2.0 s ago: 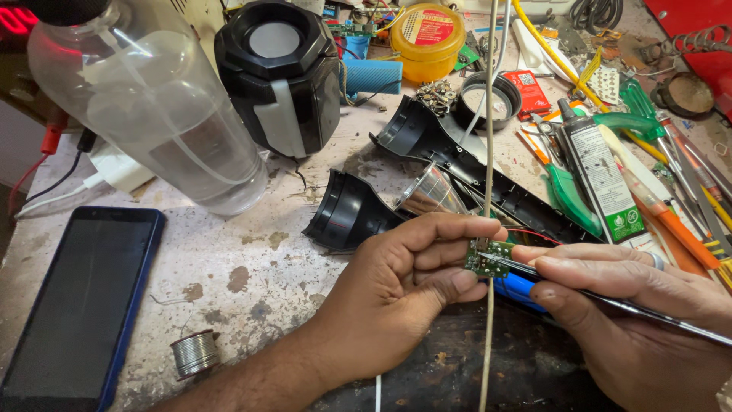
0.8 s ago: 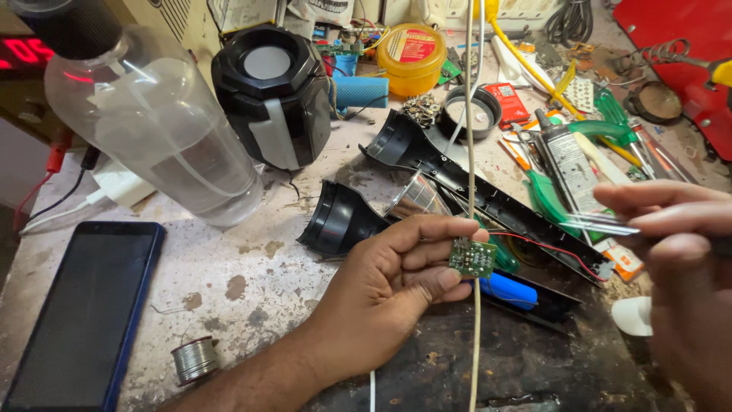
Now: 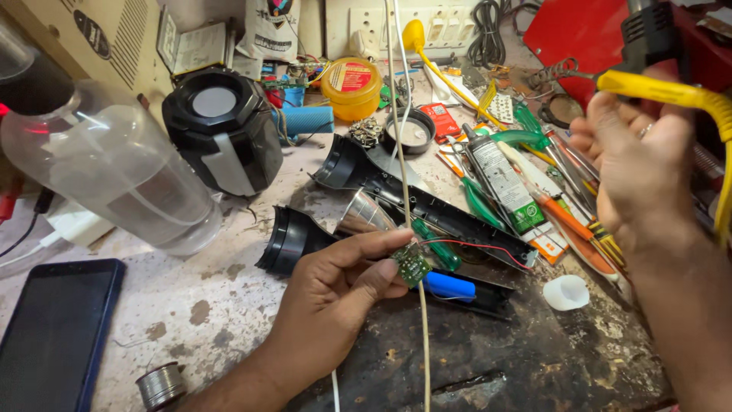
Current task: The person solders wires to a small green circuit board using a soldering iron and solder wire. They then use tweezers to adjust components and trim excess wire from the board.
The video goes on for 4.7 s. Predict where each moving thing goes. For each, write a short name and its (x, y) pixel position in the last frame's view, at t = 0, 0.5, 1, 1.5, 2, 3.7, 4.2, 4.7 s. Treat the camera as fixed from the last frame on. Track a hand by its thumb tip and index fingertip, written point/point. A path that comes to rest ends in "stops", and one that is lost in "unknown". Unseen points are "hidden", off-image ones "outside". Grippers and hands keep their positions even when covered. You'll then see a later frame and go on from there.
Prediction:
metal tweezers: (508, 200) (500, 218) stops
yellow-handled soldering iron: (623, 84) (628, 122) (641, 310) (629, 332) (616, 353) (632, 388) stops
left hand: (393, 268)/(409, 236) (387, 269)/(394, 251) (387, 266)/(394, 246) (395, 278)/(400, 252) (407, 292)/(387, 253) (402, 283)/(409, 252) (411, 277)/(415, 257) (415, 271)/(413, 268)
right hand: (595, 100)/(628, 80) (655, 137)/(632, 143) (661, 311)/(655, 306) unknown

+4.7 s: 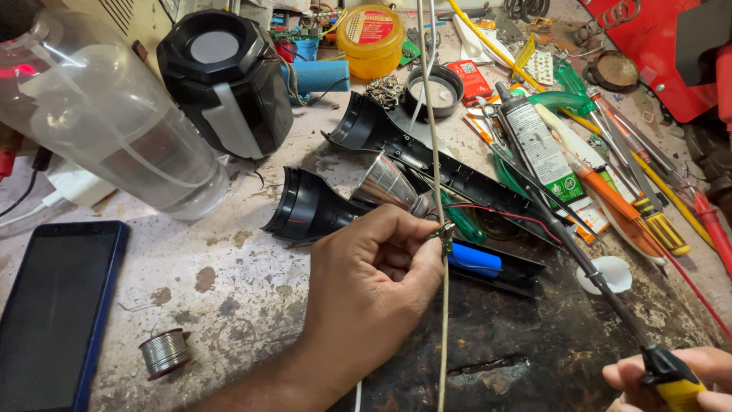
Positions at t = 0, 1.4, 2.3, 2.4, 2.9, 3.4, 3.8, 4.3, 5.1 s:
small green circuit board: (445, 238) (466, 238) stops
yellow-handled soldering iron: (663, 371) (616, 399) (594, 402) (588, 403) (585, 410) (581, 409) (575, 410) (578, 411) (572, 411)
left hand: (438, 244)/(436, 240) (462, 252)/(454, 254) (464, 251)/(458, 255) stops
right hand: (701, 392)/(633, 379) (637, 387)/(584, 376) (592, 383)/(556, 379) (584, 388)/(553, 381) (586, 395)/(557, 382) (587, 394)/(553, 383) (590, 403)/(549, 385) (602, 406)/(554, 386) (602, 409)/(554, 385)

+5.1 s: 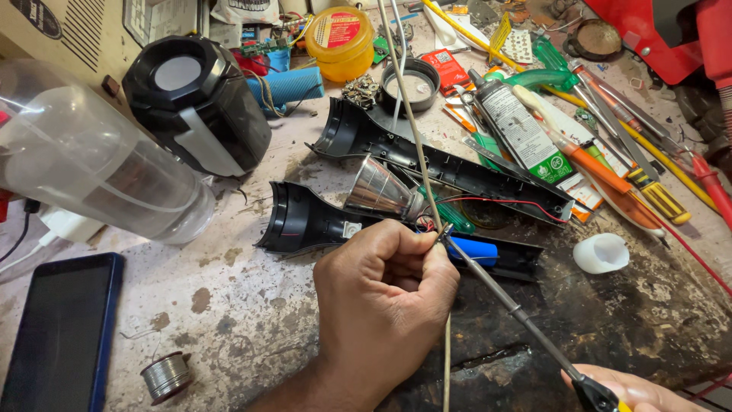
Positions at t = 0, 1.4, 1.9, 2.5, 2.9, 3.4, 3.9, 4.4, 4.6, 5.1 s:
small green circuit board: (444, 231) (444, 231) (445, 232) (446, 239) (448, 242) (446, 242) (441, 248) (420, 242) (420, 245) (415, 246)
yellow-handled soldering iron: (592, 394) (589, 395) (589, 394) (575, 374) (583, 382) (621, 403) outside outside outside outside
left hand: (444, 245)/(437, 254) (443, 246)/(437, 260) (443, 246)/(437, 259) (446, 253)/(440, 261) (448, 256)/(439, 266) (442, 252)/(435, 258) (428, 245)/(426, 245) (401, 246)/(403, 234) (403, 251)/(400, 217) (409, 274)/(412, 224)
right hand: (622, 389)/(572, 368) (617, 388)/(573, 373) (614, 388)/(573, 372) (601, 362)/(576, 356) (605, 382)/(593, 349) (613, 401)/(624, 364) outside outside outside outside

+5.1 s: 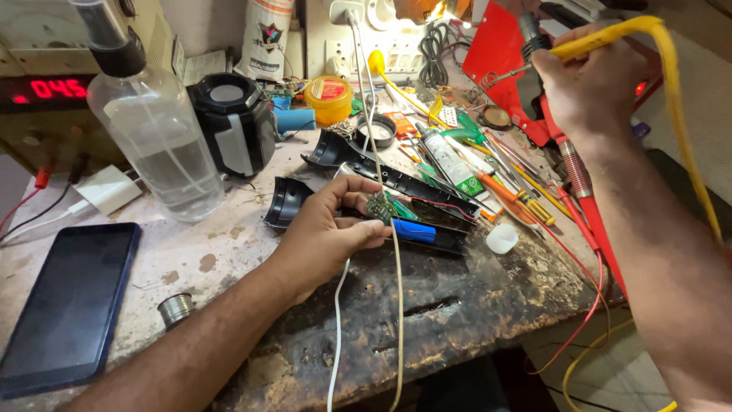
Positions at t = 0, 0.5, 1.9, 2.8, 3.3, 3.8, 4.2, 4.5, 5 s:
small green circuit board: (381, 207) (375, 189) (398, 220) (397, 224) (395, 224) (396, 218) (392, 215) stops
yellow-handled soldering iron: (566, 51) (524, 81) (521, 88) stops
black flashlight half with blue battery: (377, 224) (377, 224) (386, 258) stops
empty black flashlight half: (391, 179) (391, 179) (386, 160) (389, 192) stops
silver flashlight reflector cone: (347, 175) hidden (427, 204) hidden hidden hidden hidden hidden (352, 193)
left hand: (377, 225)/(379, 194) (374, 207)/(360, 181) (387, 233)/(387, 203) (393, 243)/(393, 209) (390, 239)/(394, 207) (392, 237)/(392, 199) (386, 229)/(390, 209) stops
right hand: (542, 57)/(558, 52) (496, 95)/(520, 79) (441, 197)/(446, 177) (402, 189)/(412, 180) (451, 175)/(456, 168) (416, 222)/(420, 206) (408, 220)/(412, 204) (404, 219)/(406, 202) (403, 221)/(408, 208)

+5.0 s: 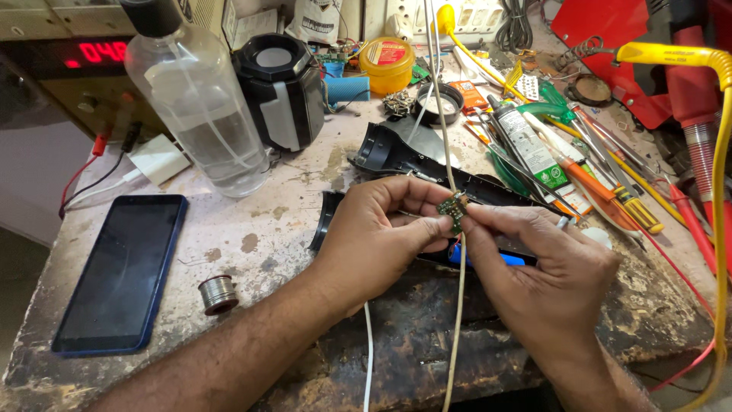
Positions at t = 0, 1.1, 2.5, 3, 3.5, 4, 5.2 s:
right hand: (472, 220)/(480, 206) (463, 225)/(471, 211) (462, 222)/(468, 207) (459, 222)/(464, 207) (464, 224)/(472, 209) (462, 226)/(469, 213) (458, 222)/(465, 205)

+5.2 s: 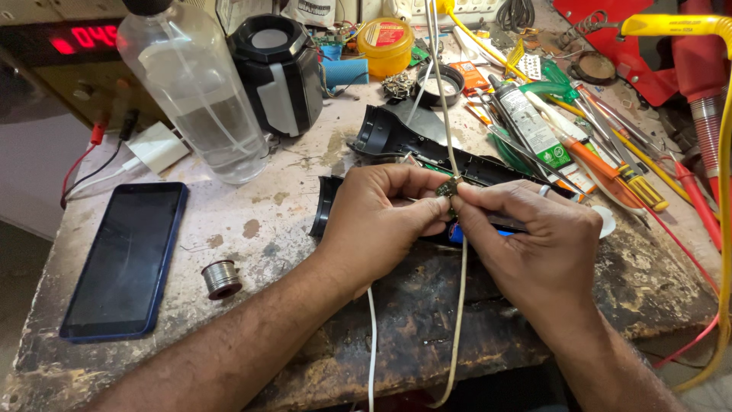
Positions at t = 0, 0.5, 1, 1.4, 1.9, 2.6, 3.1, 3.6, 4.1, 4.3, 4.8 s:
metal tweezers: (530, 154) (530, 154) (530, 154) (530, 154) (530, 154) (530, 154) (530, 154) (557, 160) (587, 167) (601, 170) (567, 200)
black flashlight half with blue battery: (436, 235) (436, 235) (436, 235) (436, 235) (436, 224) (441, 225) (441, 225) (441, 225) (448, 218) (444, 218) (437, 212)
left hand: (443, 201)/(452, 188) (443, 198)/(453, 179) (430, 196)/(448, 176) (429, 186)/(432, 158) (427, 191)/(441, 164) (437, 193)/(447, 188) (436, 190)/(445, 186) (453, 202)/(446, 175) (460, 232)/(433, 199) (459, 223)/(450, 149) (455, 225)/(431, 135)
right hand: (459, 200)/(466, 182) (488, 191)/(491, 173) (504, 175)/(510, 151) (489, 212)/(457, 175) (478, 177)/(481, 148) (455, 211)/(468, 168) (455, 212)/(469, 167) (472, 208)/(477, 155) (547, 165)/(555, 155) (567, 134)/(572, 103) (517, 213)/(546, 191)

